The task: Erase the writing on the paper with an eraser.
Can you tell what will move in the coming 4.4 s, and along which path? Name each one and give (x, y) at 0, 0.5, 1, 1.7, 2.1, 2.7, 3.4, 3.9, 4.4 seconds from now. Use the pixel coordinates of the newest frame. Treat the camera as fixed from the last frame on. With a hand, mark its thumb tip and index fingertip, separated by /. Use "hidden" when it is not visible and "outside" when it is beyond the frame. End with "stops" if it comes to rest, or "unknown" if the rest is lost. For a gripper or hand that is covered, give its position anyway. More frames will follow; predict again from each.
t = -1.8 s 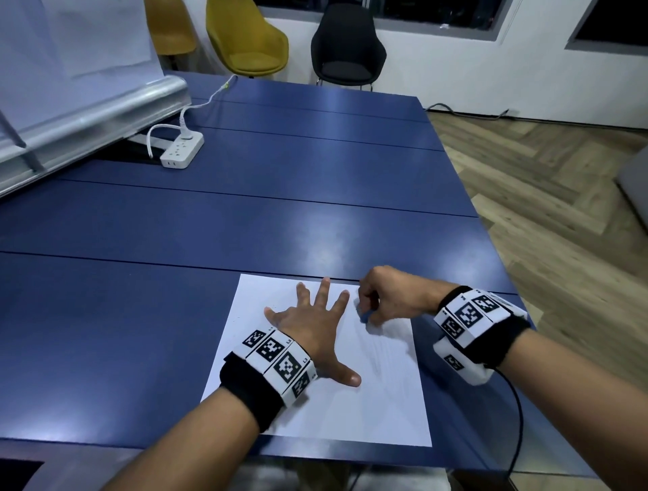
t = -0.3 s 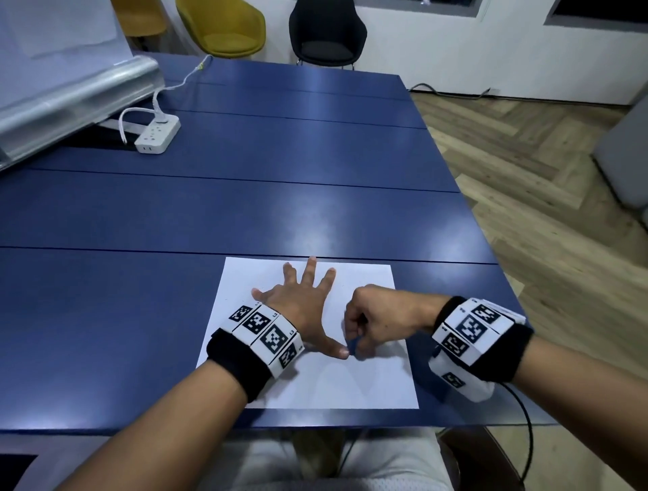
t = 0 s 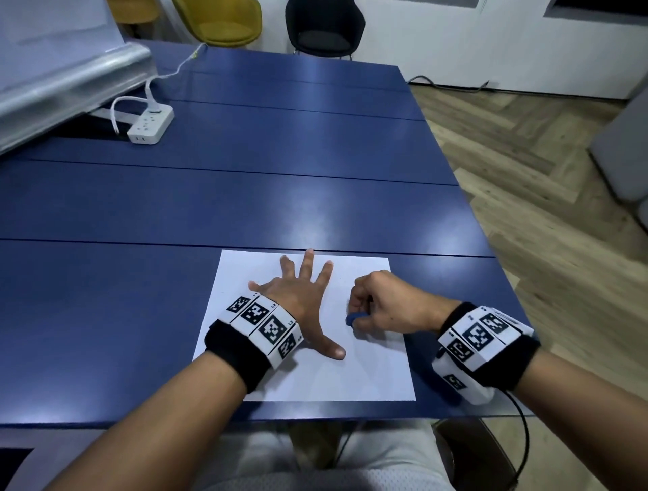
small blue eraser: (353, 319) (354, 354) (346, 293) (354, 318) (352, 290) (363, 328) (358, 296) (357, 299) (361, 326)
right hand: (356, 327)/(355, 323) (359, 361)/(357, 351) (349, 297)/(352, 295) (360, 323)/(358, 319) (356, 298)/(357, 292) (366, 330)/(362, 323) (363, 303)/(363, 298) (363, 306)/(360, 299) (367, 332)/(364, 327)

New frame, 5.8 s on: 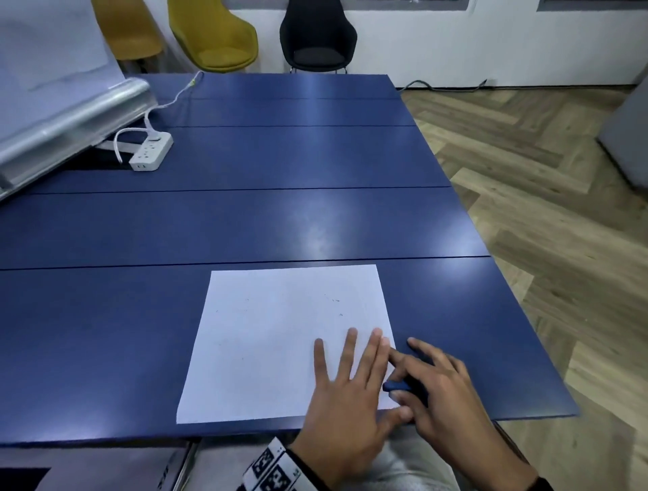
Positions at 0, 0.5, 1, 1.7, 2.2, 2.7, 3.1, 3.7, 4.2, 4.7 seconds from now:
small blue eraser: (395, 386) (395, 386) (395, 386) (395, 386) (395, 386) (395, 386) (395, 385) (390, 312) (347, 276) (341, 276)
left hand: (402, 404)/(374, 373) (363, 393)/(339, 354) (367, 416)/(351, 371) (397, 363)/(391, 316) (345, 334)/(323, 288) (318, 341)/(308, 293) (305, 314)/(281, 276) (348, 341)/(334, 272) (347, 351)/(333, 270) (347, 351)/(335, 269)
right hand: (397, 402)/(380, 366) (394, 398)/(380, 355) (396, 397)/(379, 356) (390, 402)/(389, 376) (393, 397)/(392, 367) (395, 399)/(391, 366) (394, 396)/(390, 364) (387, 319)/(389, 318) (348, 283)/(349, 282) (342, 283)/(342, 278)

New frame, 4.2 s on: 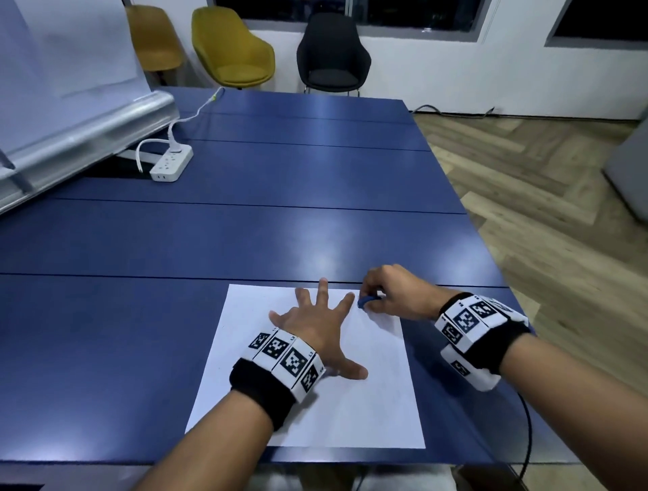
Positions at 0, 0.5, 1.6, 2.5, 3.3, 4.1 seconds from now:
small blue eraser: (366, 301) (359, 300) (373, 314) (370, 334) (379, 375) (377, 361)
right hand: (367, 308)/(367, 307) (361, 308)/(360, 302) (376, 319)/(374, 315) (374, 343)/(373, 336) (383, 385)/(380, 376) (386, 371)/(380, 366)

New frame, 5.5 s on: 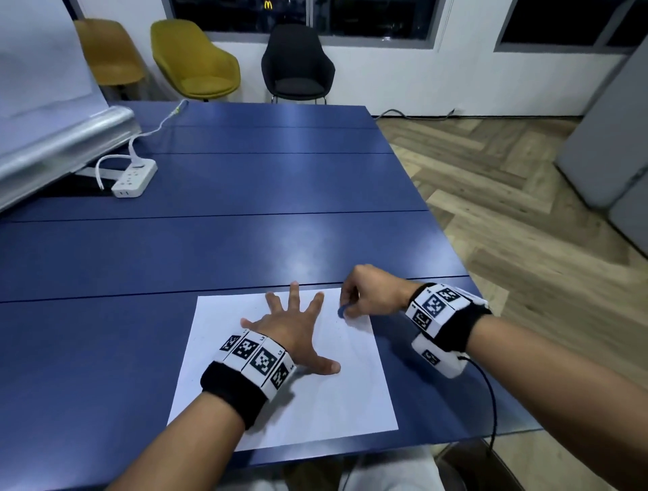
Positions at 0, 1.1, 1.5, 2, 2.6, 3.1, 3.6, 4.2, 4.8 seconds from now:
small blue eraser: (343, 311) (358, 354) (350, 324) (363, 376) (371, 396) (349, 306) (350, 321) (351, 329) (358, 334)
left hand: (336, 374)/(319, 294) (337, 374)/(319, 294) (337, 373)/(330, 298) (338, 373)/(330, 299) (337, 375)/(330, 299) (345, 384)/(330, 304) stops
right hand: (343, 316)/(348, 312) (363, 365)/(360, 358) (355, 330)/(351, 327) (372, 383)/(368, 377) (378, 402)/(372, 394) (350, 309)/(354, 309) (352, 324)/(352, 322) (354, 332)/(353, 327) (361, 341)/(359, 337)

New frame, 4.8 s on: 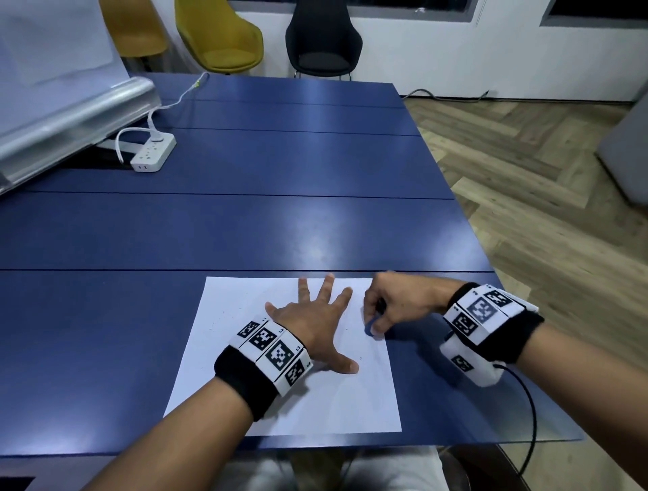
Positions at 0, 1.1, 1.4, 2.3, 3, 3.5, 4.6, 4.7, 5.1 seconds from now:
small blue eraser: (371, 326) (363, 313) (367, 314) (369, 313) (375, 333) (378, 377) (365, 344) (370, 387) (375, 379)
left hand: (355, 376)/(348, 290) (355, 374)/(356, 292) (355, 374)/(354, 292) (354, 374)/(353, 292) (353, 375)/(354, 293) (355, 375)/(354, 292) (357, 395)/(354, 291) stops
right hand: (374, 333)/(372, 328) (367, 322)/(368, 318) (368, 323)/(370, 318) (373, 318)/(373, 313) (377, 336)/(381, 329) (382, 380)/(387, 372) (367, 346)/(377, 344) (373, 391)/(383, 386) (375, 382)/(387, 378)

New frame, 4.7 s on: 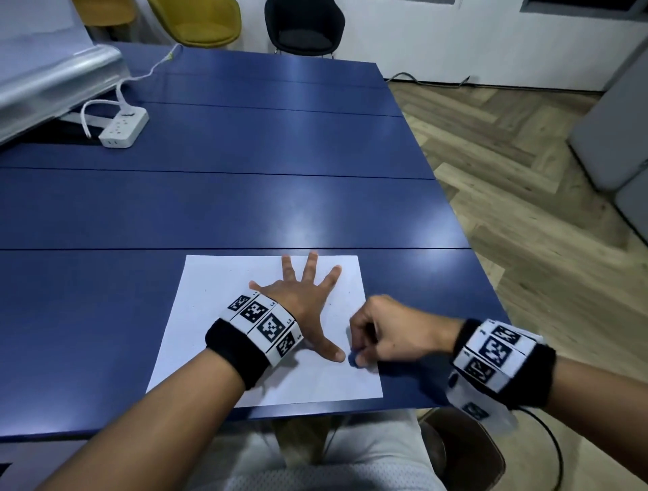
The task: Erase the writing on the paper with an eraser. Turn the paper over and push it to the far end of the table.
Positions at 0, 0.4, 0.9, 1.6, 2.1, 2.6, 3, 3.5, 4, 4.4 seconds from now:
white sheet of paper: (268, 325) (268, 325) (268, 325) (268, 325) (275, 326) (271, 300) (253, 247) (244, 210) (259, 169) (273, 185)
small blue eraser: (353, 358) (358, 350) (357, 307) (382, 261) (383, 263) (384, 265) (385, 268) (385, 268) (385, 267) (374, 227)
left hand: (341, 367)/(337, 269) (341, 366)/(337, 269) (340, 364)/(337, 268) (339, 316)/(302, 259) (201, 273)/(202, 251) (188, 235)/(190, 245) (151, 199)/(156, 198) (128, 188)/(129, 186) (140, 106)/(142, 101) (199, 131)/(199, 132)
right hand: (356, 361)/(367, 356) (358, 353)/(370, 349) (358, 310)/(368, 307) (382, 260)/(383, 251) (365, 268)/(352, 269) (371, 254)/(366, 235) (375, 215)/(374, 210) (377, 212)/(382, 213) (386, 266)/(387, 254) (377, 233)/(384, 232)

